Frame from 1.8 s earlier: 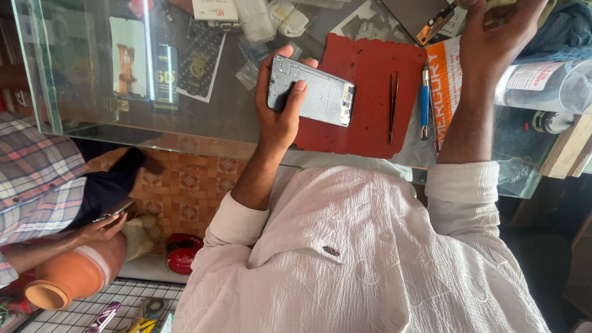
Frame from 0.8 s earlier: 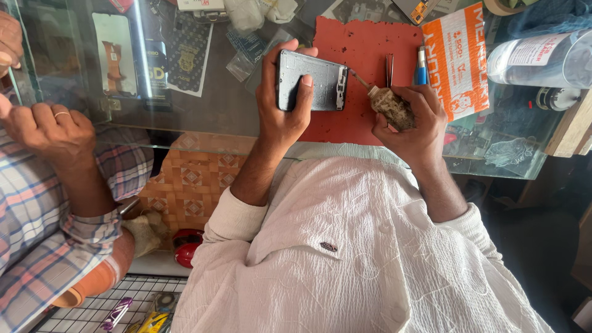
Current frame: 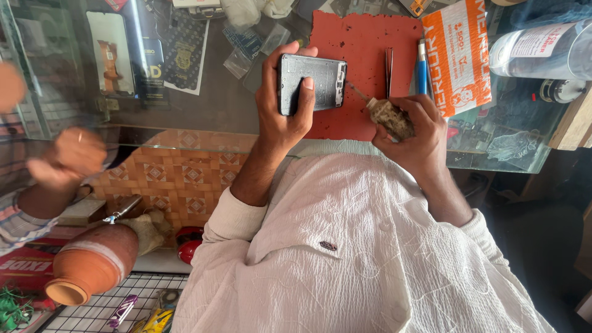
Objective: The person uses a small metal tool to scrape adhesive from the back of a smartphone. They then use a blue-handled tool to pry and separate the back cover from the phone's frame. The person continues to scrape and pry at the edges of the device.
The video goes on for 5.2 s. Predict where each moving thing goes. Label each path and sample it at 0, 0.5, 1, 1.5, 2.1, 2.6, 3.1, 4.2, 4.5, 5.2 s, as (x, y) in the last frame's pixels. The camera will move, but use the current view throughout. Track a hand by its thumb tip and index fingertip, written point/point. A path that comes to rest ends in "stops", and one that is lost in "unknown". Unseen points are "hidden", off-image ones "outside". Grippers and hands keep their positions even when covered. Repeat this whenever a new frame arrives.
smartphone frame: (313, 83) (312, 89) (309, 94) (310, 97) (308, 95) (307, 96) (311, 98) (314, 97) stops
small grimy squeeze bottle: (389, 118) (443, 82) hidden hidden hidden hidden hidden hidden hidden hidden
blue-handled scraper tool: (422, 72) (422, 72) (422, 72) (430, 72) (397, 64) (370, 74) (367, 85) (378, 108) (385, 99) (381, 101)
left hand: (308, 78)/(291, 46) (328, 106)/(291, 49) (333, 117)/(277, 56) (336, 118)/(287, 63) (336, 117)/(282, 60) (336, 118)/(283, 60) (338, 120)/(291, 63) (341, 119)/(299, 67) (342, 119)/(302, 73) (344, 120)/(303, 75)
right hand: (381, 127)/(393, 103) (443, 91)/(466, 66) unknown

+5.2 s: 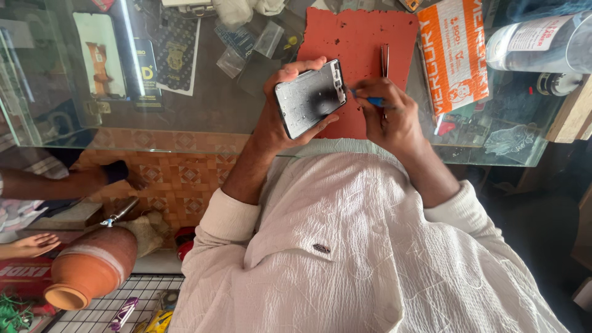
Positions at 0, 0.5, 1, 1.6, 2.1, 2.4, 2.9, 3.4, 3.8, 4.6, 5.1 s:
smartphone frame: (310, 98) (313, 103) (309, 100) (304, 95) (298, 86) (297, 86) (297, 81) (319, 93) stops
blue-handled scraper tool: (374, 101) (380, 101) (376, 93) (366, 69) (358, 70) (359, 71) (366, 64) (366, 56) (340, 47) (372, 108) (350, 59)
left hand: (339, 117)/(296, 73) (340, 121)/(306, 87) (338, 119)/(294, 74) (332, 117)/(286, 63) (325, 110)/(276, 49) (325, 110)/(275, 48) (310, 94)/(270, 33) (319, 65)/(303, 52) (318, 58)/(300, 45) (314, 56)/(300, 47) (315, 57)/(302, 50)
right hand: (361, 96)/(365, 92) (366, 99)/(369, 96) (362, 88)/(364, 84) (352, 69)/(356, 63) (347, 69)/(347, 66) (345, 72)/(345, 66) (356, 65)/(357, 59) (352, 54)/(355, 45) (330, 45)/(330, 35) (362, 109)/(360, 102) (341, 65)/(341, 57)

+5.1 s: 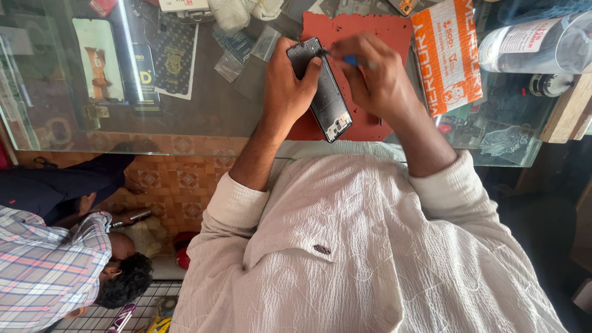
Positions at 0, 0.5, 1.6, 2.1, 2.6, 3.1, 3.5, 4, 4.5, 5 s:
smartphone frame: (319, 90) (308, 65) (318, 84) (318, 82) (321, 82) (321, 87) (322, 88) stops
blue-handled scraper tool: (350, 59) (419, 100) (390, 93) (379, 108) (392, 90) (405, 86) (401, 90) (433, 77) (364, 47) (352, 46)
metal tweezers: (380, 76) (380, 76) (380, 76) (380, 76) (380, 76) (380, 76) (392, 87) (417, 96) hidden hidden
left hand: (315, 58)/(302, 51) (298, 47)/(283, 41) (313, 55)/(299, 47) (312, 52)/(300, 46) (315, 52)/(301, 43) (316, 55)/(302, 48) (317, 56)/(304, 49) (321, 60)/(309, 50) stops
right hand: (341, 65)/(341, 57) (402, 99)/(406, 92) (378, 93)/(381, 88) (368, 108)/(369, 102) (380, 92)/(380, 86) (387, 89)/(402, 83) (383, 93)/(400, 89) (423, 74)/(427, 73) (357, 48)/(367, 36) (346, 48)/(353, 37)

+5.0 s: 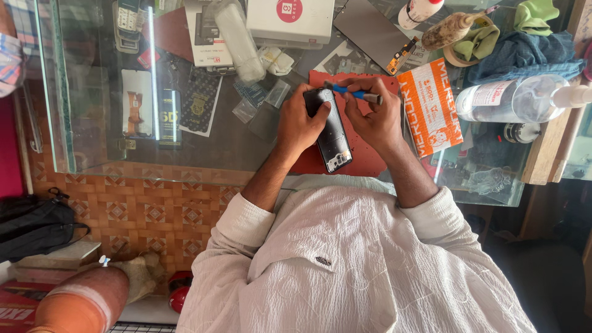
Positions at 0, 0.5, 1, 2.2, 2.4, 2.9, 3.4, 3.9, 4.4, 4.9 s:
smartphone frame: (327, 130) (328, 129) (325, 128) (327, 135) (326, 131) (325, 133) (319, 113) (320, 114) (319, 110) (326, 132)
blue-handled scraper tool: (353, 93) (359, 96) (387, 144) (356, 107) (358, 103) (362, 117) (391, 151) (373, 154) (358, 172) (364, 113)
left hand: (327, 103)/(318, 97) (328, 104)/(317, 96) (327, 105)/(318, 95) (331, 111)/(324, 98) (331, 110)/(323, 97) (329, 110)/(322, 99) (313, 96)/(303, 86) (315, 102)/(300, 90) (314, 98)/(302, 86) (332, 108)/(323, 95)
right hand: (348, 94)/(354, 86) (355, 100)/(360, 92) (379, 148)/(381, 142) (353, 112)/(353, 103) (354, 109)/(354, 100) (360, 123)/(364, 114) (384, 154)/(386, 147) (369, 156)/(365, 147) (356, 173)/(353, 166) (360, 116)/(357, 101)

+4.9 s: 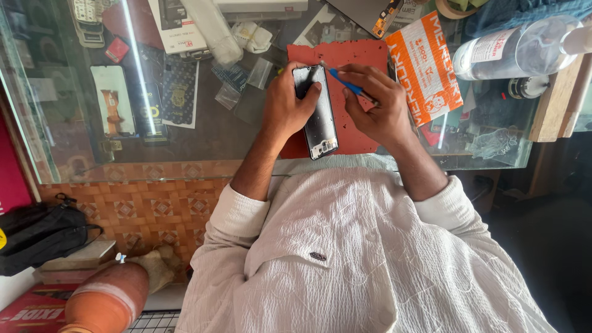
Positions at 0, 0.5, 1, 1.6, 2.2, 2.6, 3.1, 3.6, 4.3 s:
smartphone frame: (315, 112) (315, 111) (315, 112) (308, 92) stops
blue-handled scraper tool: (352, 87) (350, 86) (350, 89) (380, 139) (353, 156) (366, 142) (374, 129) (368, 145) (372, 144)
left hand: (319, 84)/(308, 71) (319, 84)/(309, 70) (319, 85)/(309, 72) (304, 71)/(293, 59) (307, 79)/(290, 63) (305, 80)/(289, 64) (309, 67)/(296, 54) stops
right hand: (348, 91)/(342, 75) (346, 89)/(341, 73) (347, 94)/(341, 81) (376, 143)/(371, 129) (354, 154)/(349, 142) (363, 143)/(360, 129) (370, 132)/(366, 120) (362, 147)/(358, 135) (366, 145)/(362, 133)

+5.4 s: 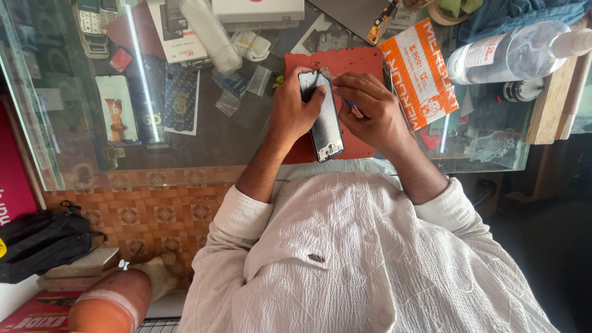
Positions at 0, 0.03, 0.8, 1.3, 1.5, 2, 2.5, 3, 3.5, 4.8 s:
smartphone frame: (320, 115) (320, 115) (321, 116) (316, 102) (317, 100) (317, 102) (317, 101) (316, 100) (313, 93) (314, 93)
blue-handled scraper tool: (352, 107) (352, 107) (360, 128) (372, 150) (364, 125) (360, 123) (375, 153) (364, 176) (373, 153) (367, 146)
left hand: (323, 87)/(313, 74) (323, 87)/(313, 74) (322, 87)/(313, 74) (315, 78)/(306, 66) (313, 77)/(302, 63) (313, 73)/(304, 60) (313, 74)/(304, 61) (315, 76)/(303, 61) (307, 75)/(296, 61) (308, 81)/(292, 67)
right hand: (345, 101)/(338, 87) (346, 100)/(339, 87) (357, 133)/(351, 118) (369, 149)/(365, 136) (362, 125)/(355, 114) (357, 123)/(349, 112) (371, 155)/(365, 144) (358, 176)/(352, 162) (369, 154)/(365, 143) (365, 144)/(359, 131)

